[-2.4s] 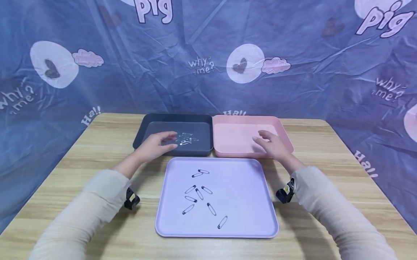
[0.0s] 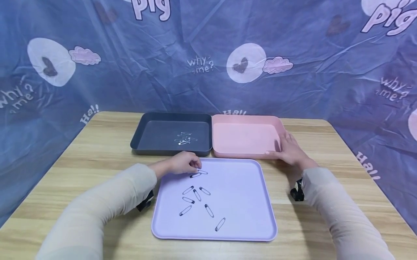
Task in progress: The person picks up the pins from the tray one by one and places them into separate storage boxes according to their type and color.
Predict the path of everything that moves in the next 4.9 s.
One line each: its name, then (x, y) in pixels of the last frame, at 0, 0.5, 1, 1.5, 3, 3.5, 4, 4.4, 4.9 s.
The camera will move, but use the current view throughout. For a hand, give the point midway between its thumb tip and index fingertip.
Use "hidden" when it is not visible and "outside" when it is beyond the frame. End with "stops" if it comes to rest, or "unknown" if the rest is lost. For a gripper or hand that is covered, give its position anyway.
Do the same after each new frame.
black safety pin: (202, 172) (202, 172) (203, 170) (208, 160) (237, 139) (241, 144) stops
left hand: (202, 172) (201, 173) (202, 170) (208, 160) (238, 139) (243, 142) (240, 141) (242, 140) (244, 135)

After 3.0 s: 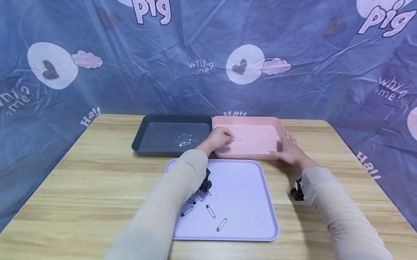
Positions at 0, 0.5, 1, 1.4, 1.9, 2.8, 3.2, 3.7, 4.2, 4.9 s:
left hand: (239, 140) (243, 143) (240, 142) (242, 141) (245, 135) (232, 145) (222, 154) (209, 166) (202, 170) (199, 174)

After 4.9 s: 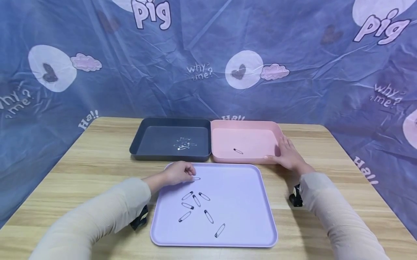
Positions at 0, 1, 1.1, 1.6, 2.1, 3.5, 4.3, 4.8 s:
black safety pin: (195, 178) (196, 176) (197, 175) (205, 162) (216, 155) (235, 145) (239, 146) (236, 144)
left hand: (198, 179) (199, 178) (199, 176) (206, 162) (218, 157) (238, 146) (242, 146) (239, 142)

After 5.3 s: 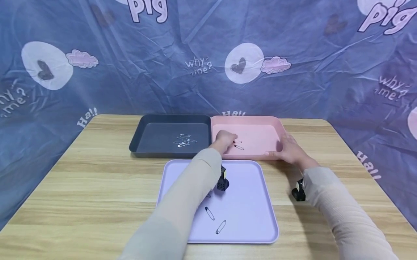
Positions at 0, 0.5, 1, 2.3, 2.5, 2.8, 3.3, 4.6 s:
black safety pin: (188, 193) (188, 193) (188, 193) (188, 193) (188, 193) (188, 193) (189, 192) (199, 173)
left hand: (240, 137) (243, 134) (238, 138) (202, 178) (198, 183) (194, 191) (192, 195) (203, 175)

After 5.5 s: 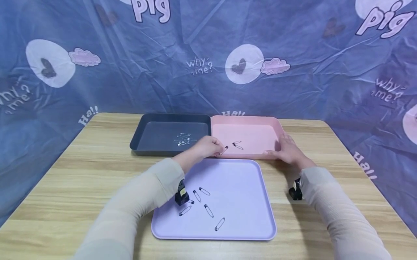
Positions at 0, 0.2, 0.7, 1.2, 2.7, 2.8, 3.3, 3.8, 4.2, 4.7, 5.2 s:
black safety pin: (223, 150) (226, 147) (231, 140) (237, 140) (241, 149) stops
left hand: (227, 151) (231, 148) (238, 141) (241, 141) (243, 141) (242, 142) (234, 152) (222, 161) (214, 168) (206, 180) (205, 186)

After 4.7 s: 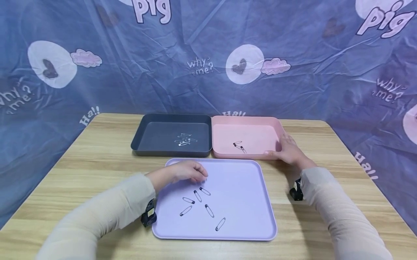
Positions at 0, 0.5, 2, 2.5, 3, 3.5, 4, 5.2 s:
black safety pin: (205, 191) (205, 191) (210, 177) (219, 160) (227, 149) (232, 145) (235, 140) (235, 142)
left hand: (209, 181) (208, 187) (211, 179) (221, 163) (228, 151) (233, 147) (237, 142) (234, 140)

